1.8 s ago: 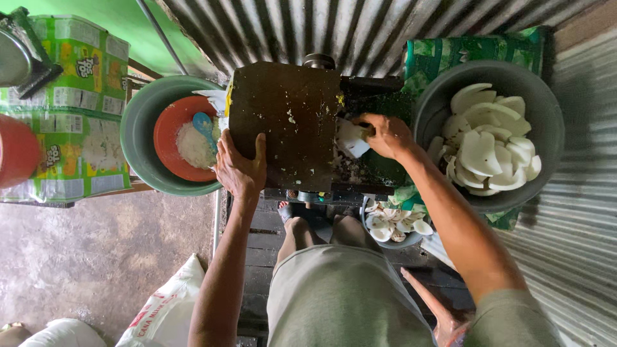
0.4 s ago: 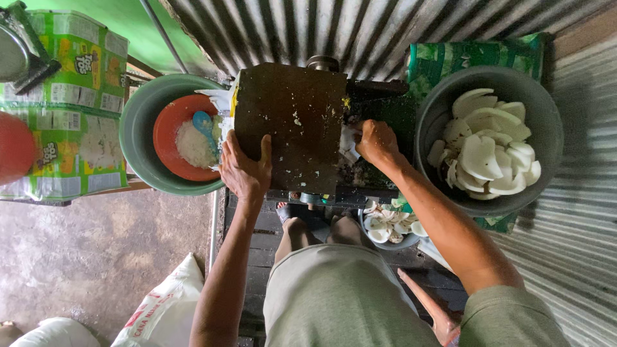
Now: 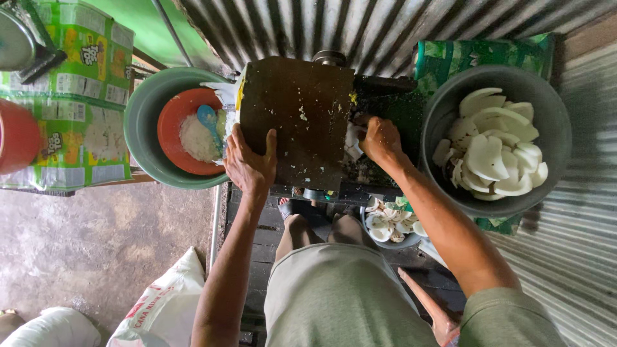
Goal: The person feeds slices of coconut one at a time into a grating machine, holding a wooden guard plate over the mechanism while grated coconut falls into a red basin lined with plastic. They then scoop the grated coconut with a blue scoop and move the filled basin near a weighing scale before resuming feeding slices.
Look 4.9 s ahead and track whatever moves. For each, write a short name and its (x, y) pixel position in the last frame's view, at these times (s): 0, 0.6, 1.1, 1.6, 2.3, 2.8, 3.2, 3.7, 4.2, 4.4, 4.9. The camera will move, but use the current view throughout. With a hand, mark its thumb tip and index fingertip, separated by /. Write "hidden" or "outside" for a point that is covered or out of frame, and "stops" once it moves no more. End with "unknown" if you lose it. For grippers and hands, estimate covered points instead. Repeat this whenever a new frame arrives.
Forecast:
white coconut slice: (354, 141) (355, 136) (355, 135) (353, 134) (351, 128) (349, 129) (348, 132) (351, 129) (399, 130) (366, 156) (289, 221)
left hand: (274, 131)/(235, 123) (272, 129)/(234, 121) (274, 129)/(236, 121) (273, 130)/(235, 122) (273, 126)/(234, 119) (272, 126)/(233, 118) (272, 128)/(233, 120) (275, 127)/(235, 119) (268, 150)/(235, 133) (249, 205)/(226, 202) (222, 267)/(221, 273)
right hand: (363, 135)/(362, 124) (366, 140)/(368, 123) (364, 133)/(364, 126) (361, 122)/(360, 128) (358, 120)/(358, 115) (361, 129)/(358, 124) (358, 133)/(355, 125) (358, 126)/(357, 124) (397, 127)/(399, 119) (359, 157)/(360, 149) (288, 220)/(285, 217)

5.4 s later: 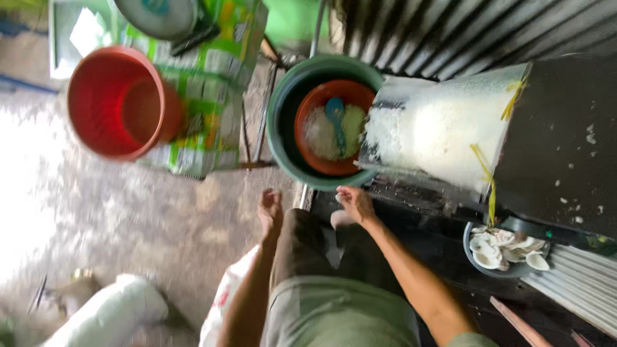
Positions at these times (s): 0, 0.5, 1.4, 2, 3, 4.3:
blue plastic scoop: (335, 117) (335, 117) (349, 150) (351, 201) (451, 235) (365, 192)
red plastic basin: (335, 128) (338, 137) (347, 152) stops
translucent plastic sheet: (448, 125) (448, 125) (448, 125) (481, 182) (452, 177) (456, 181)
left hand: (281, 181)/(277, 180) (310, 137)/(289, 119) (426, 163)/(418, 156) (429, 173)/(421, 166) (366, 160)/(369, 120) (372, 161)/(385, 128)
right hand: (330, 192)/(330, 184) (334, 161)/(345, 145) (330, 182)/(334, 183) (337, 226)/(337, 222) (425, 243)/(438, 233) (345, 211)/(360, 193)

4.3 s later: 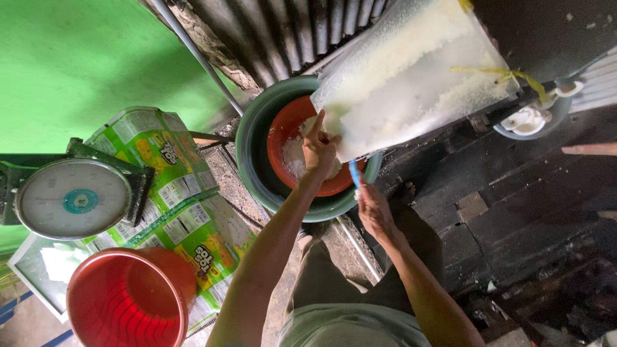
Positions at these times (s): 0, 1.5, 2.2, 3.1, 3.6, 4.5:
blue plastic scoop: (353, 166) (342, 170) (364, 159) (397, 103) (417, 68) (370, 195)
translucent plastic sheet: (413, 79) (411, 71) (412, 82) (416, 95) (417, 90) (349, 66)
left hand: (338, 136)/(321, 102) (344, 136)/(328, 102) (337, 138)/(320, 108) (334, 152)/(317, 121) (333, 152)/(316, 120) (297, 157)/(295, 160)
right hand: (358, 194)/(354, 169) (365, 194)/(347, 166) (361, 197)/(372, 175) (356, 137)/(362, 131) (384, 87)/(387, 88) (381, 241)/(382, 217)

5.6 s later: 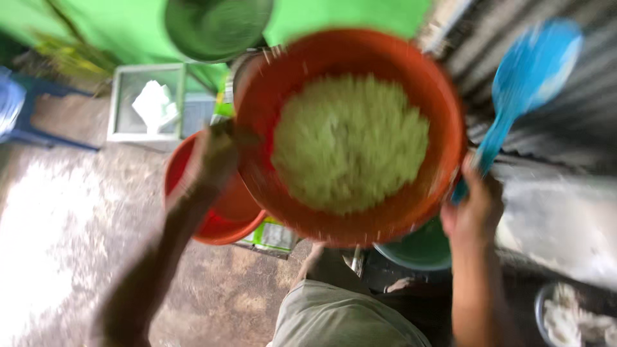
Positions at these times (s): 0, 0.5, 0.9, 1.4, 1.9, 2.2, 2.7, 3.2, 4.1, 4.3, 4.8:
blue plastic scoop: (525, 82) outside outside outside (391, 160) (387, 195) (357, 204) (444, 258) (418, 264) (425, 259) (529, 272)
red plastic basin: (349, 137) outside (230, 15) (202, 20) (202, 20) (202, 20) (202, 20) (202, 20) hidden hidden hidden
red plastic basin: (210, 193) (210, 193) (210, 193) (210, 193) (210, 193) (210, 193) (218, 190) (390, 194) (444, 235) stops
translucent plastic sheet: (559, 222) (559, 222) (559, 222) (559, 222) (559, 222) (559, 222) (559, 222) (559, 222) (559, 222) (608, 284) (585, 287)
right hand: (472, 169)/(464, 160) outside outside (338, 1)/(330, 1) (383, 199)/(379, 190) (381, 230)/(380, 219) (359, 240)/(354, 230) (430, 288)/(426, 272) (400, 285)/(404, 279) (409, 273)/(406, 266) (479, 244)/(471, 237)

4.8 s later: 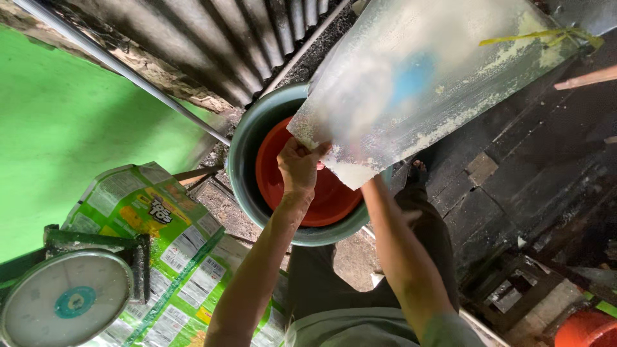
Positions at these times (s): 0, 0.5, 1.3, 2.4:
blue plastic scoop: (410, 82) (448, 51) (412, 36) (418, 58)
translucent plastic sheet: (419, 82) (425, 83) (431, 71) (431, 65)
right hand: (359, 112)/(351, 113) (385, 81)/(381, 76) (378, 79)/(373, 74) (362, 90)/(352, 85)

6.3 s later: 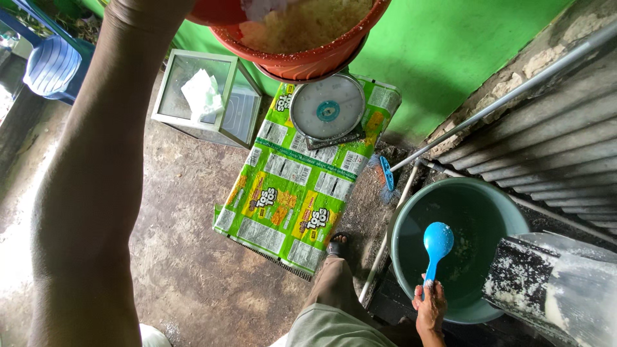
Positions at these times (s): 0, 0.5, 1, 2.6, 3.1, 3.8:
blue plastic scoop: (437, 246) (441, 245) (445, 248) hidden (358, 14) (490, 288)
red plastic basin: hidden hidden (225, 5) hidden hidden (468, 140)

